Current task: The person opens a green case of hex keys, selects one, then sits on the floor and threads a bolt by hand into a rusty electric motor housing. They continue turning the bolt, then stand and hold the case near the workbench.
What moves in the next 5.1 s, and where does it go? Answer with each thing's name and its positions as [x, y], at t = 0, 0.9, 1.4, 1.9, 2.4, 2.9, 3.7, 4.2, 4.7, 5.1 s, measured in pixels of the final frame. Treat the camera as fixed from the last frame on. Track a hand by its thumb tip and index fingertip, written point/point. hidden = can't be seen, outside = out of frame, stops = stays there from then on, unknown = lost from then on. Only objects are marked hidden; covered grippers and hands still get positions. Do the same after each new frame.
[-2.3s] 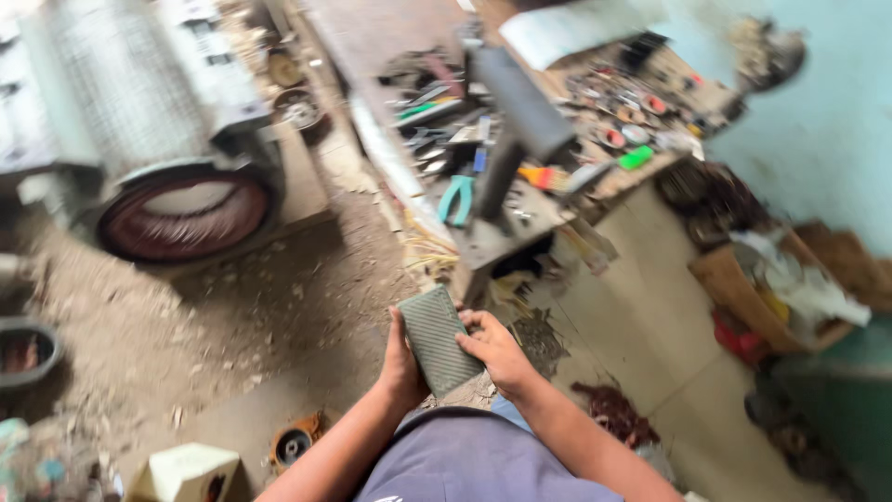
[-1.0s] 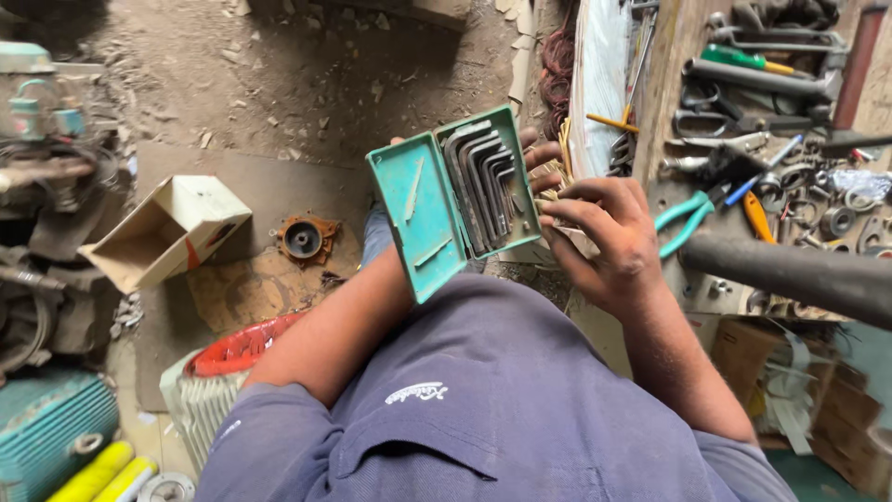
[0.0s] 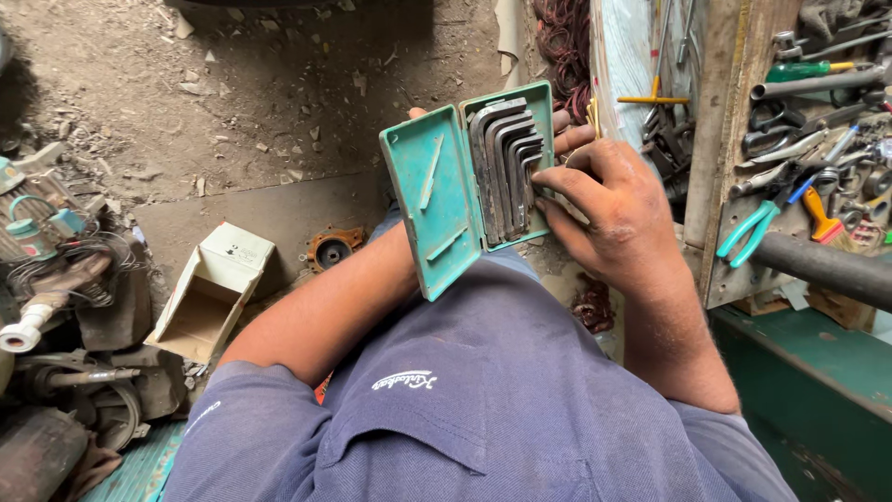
green hex key case: [471, 184] [459, 179] [469, 190] [481, 200] [485, 207] [498, 215] [513, 223] [506, 232] [511, 232] [510, 222]
left hand: [404, 102]/[561, 114] [418, 96]/[558, 108] [402, 106]/[560, 119] [423, 112]/[564, 126] [423, 122]/[570, 147] [441, 123]/[595, 161] [479, 187]/[556, 154] [553, 258]/[579, 188] [577, 261]/[586, 203] [548, 208]/[571, 185]
right hand: [545, 205]/[541, 177] [545, 187]/[551, 170] [535, 196]/[535, 173] [525, 230]/[522, 204] [588, 228]/[595, 201] [537, 268]/[545, 222] [601, 212]/[611, 197] [585, 219]/[598, 202] [594, 218]/[605, 201] [598, 236]/[600, 216]

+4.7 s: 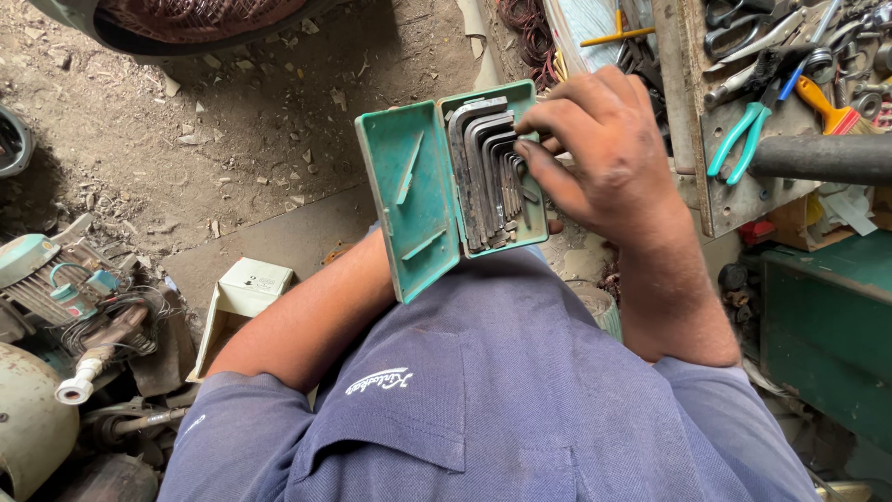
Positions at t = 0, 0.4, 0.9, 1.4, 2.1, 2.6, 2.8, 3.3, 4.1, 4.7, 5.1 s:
green hex key case: [452, 187] [456, 180] [451, 142] [432, 85] [450, 40] [450, 19] [448, 15] [438, 17] [458, 40] [453, 46] [452, 47]
left hand: [518, 198]/[528, 141] [483, 153]/[514, 129] [472, 106]/[532, 96] [432, 17]/[518, 10] [429, 123]/[450, 102] [445, 87]/[471, 59] [455, 98]/[463, 65] [443, 110]/[451, 82] [456, 133]/[471, 116] [452, 140]/[468, 122] [450, 144]/[465, 119]
right hand: [525, 149]/[527, 127] [537, 168]/[527, 144] [522, 110]/[532, 86] [517, 102]/[525, 61] [542, 75]/[539, 38] [539, 60]/[544, 20] [536, 58]/[542, 15] [534, 80]/[553, 41] [491, 195]/[504, 127] [510, 203]/[530, 130] [495, 214]/[504, 138]

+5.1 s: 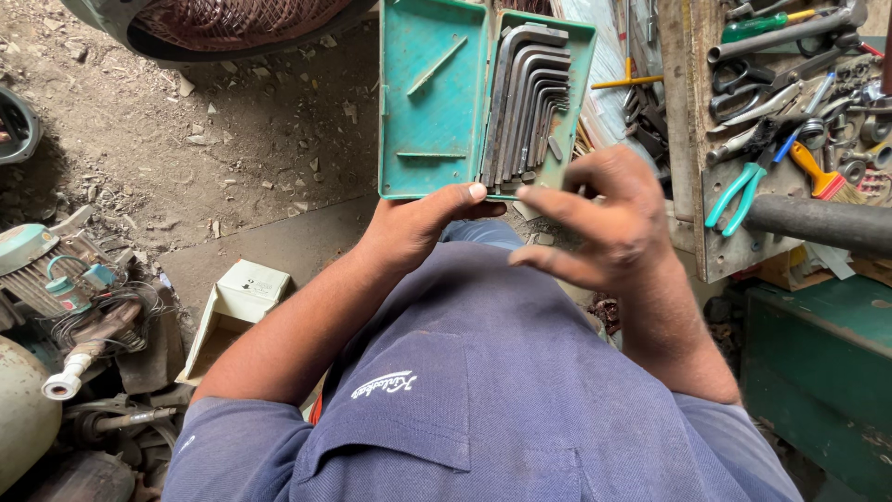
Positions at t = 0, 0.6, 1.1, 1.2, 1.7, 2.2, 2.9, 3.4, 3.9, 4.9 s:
green hex key case: [482, 102] [489, 108] [488, 106] [490, 106] [493, 121] [495, 119] [495, 114] [500, 119] [500, 122] [499, 127]
left hand: [474, 190]/[487, 165] [477, 194]/[491, 172] [476, 191]/[488, 167] [477, 191]/[489, 168] [479, 200]/[492, 177] [484, 201]/[497, 179] [481, 198]/[496, 175] [480, 203]/[495, 182] [477, 206]/[492, 184] [477, 213]/[492, 193]
right hand: [512, 260]/[527, 192] [497, 269]/[513, 196] [586, 187]/[604, 162] [593, 178]/[601, 155] [554, 179]/[563, 166] [549, 192]/[558, 178] [563, 209]/[564, 186] [545, 214]/[561, 195] [555, 214]/[566, 193] [538, 241]/[515, 213]

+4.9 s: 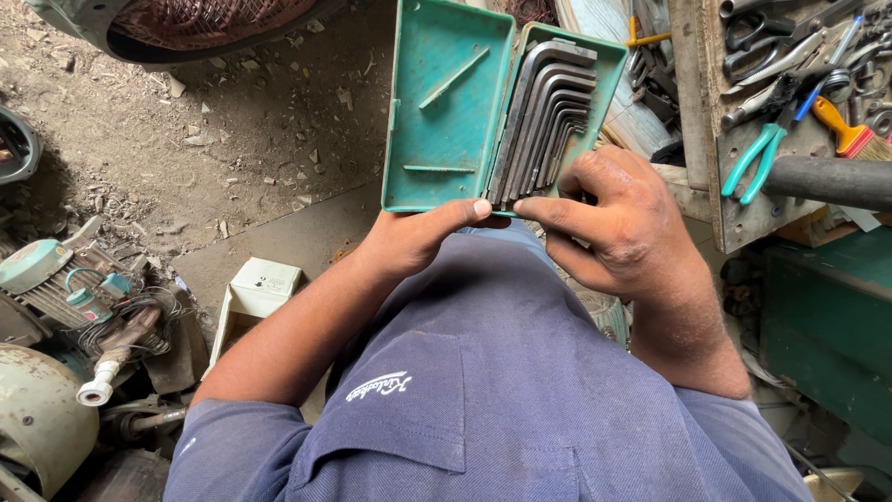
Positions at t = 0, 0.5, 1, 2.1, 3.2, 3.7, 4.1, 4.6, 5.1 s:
green hex key case: [499, 113] [494, 110] [483, 108] [494, 107] [494, 124] [534, 156] [598, 200] [616, 235] [605, 237]
short hex key piece: [526, 198] [526, 198] [526, 198] [530, 191] hidden [616, 265] [700, 332] [759, 272] hidden
left hand: [482, 206]/[496, 183] [477, 199]/[493, 175] [474, 192]/[491, 168] [486, 189]/[500, 166] [495, 191]/[505, 169] [539, 216]/[549, 195] [592, 258]/[598, 241] [603, 290]/[606, 266] [586, 292]/[587, 259]
right hand: [547, 230]/[521, 205] [553, 222]/[559, 202] [529, 209]/[540, 197] [531, 207]/[541, 191] [532, 213]/[549, 205] [585, 236]/[597, 229] [647, 284]/[659, 281] [734, 231]/[726, 220] [663, 250]/[642, 234]

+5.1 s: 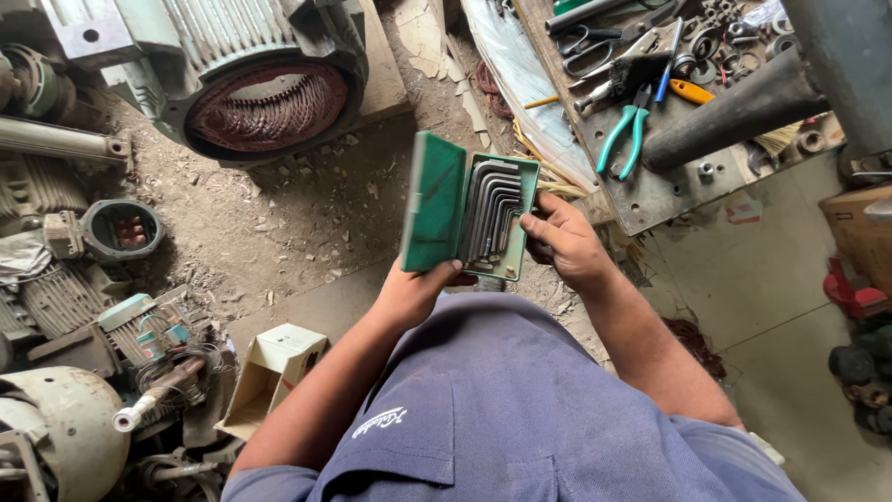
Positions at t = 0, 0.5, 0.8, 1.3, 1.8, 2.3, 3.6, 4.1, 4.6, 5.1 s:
green hex key case: [468, 209] [490, 212] [496, 211] [486, 229] [480, 240] [487, 220] [806, 177] hidden hidden hidden
left hand: [458, 263]/[467, 238] [483, 283]/[457, 187] [496, 272]/[461, 185] [469, 222]/[469, 206] [482, 220]/[485, 209] [489, 200]/[491, 190] unknown
right hand: [525, 217]/[510, 208] [531, 215]/[508, 193] [522, 222]/[512, 193] [516, 236]/[496, 213] [513, 232]/[485, 240] [490, 243]/[490, 244] [811, 164]/[790, 172] [721, 145]/[715, 159] [697, 205]/[687, 207] [479, 231]/[466, 222]

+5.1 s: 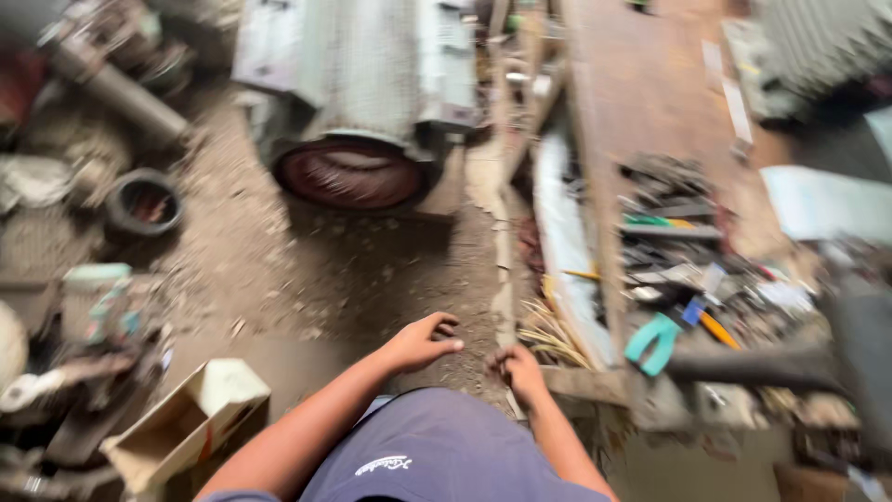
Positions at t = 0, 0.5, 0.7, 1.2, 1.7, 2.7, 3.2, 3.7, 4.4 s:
short hex key piece: hidden hidden hidden [106, 152] [79, 57] outside outside outside outside
left hand: [459, 345]/[457, 322] [324, 217]/[337, 215] [244, 199]/[253, 195] [124, 170]/[127, 172] [89, 75]/[99, 81] outside outside outside outside
right hand: [497, 360]/[487, 347] [311, 194]/[297, 190] [236, 173]/[215, 168] [105, 141]/[100, 131] [68, 46]/[64, 38] outside outside outside outside

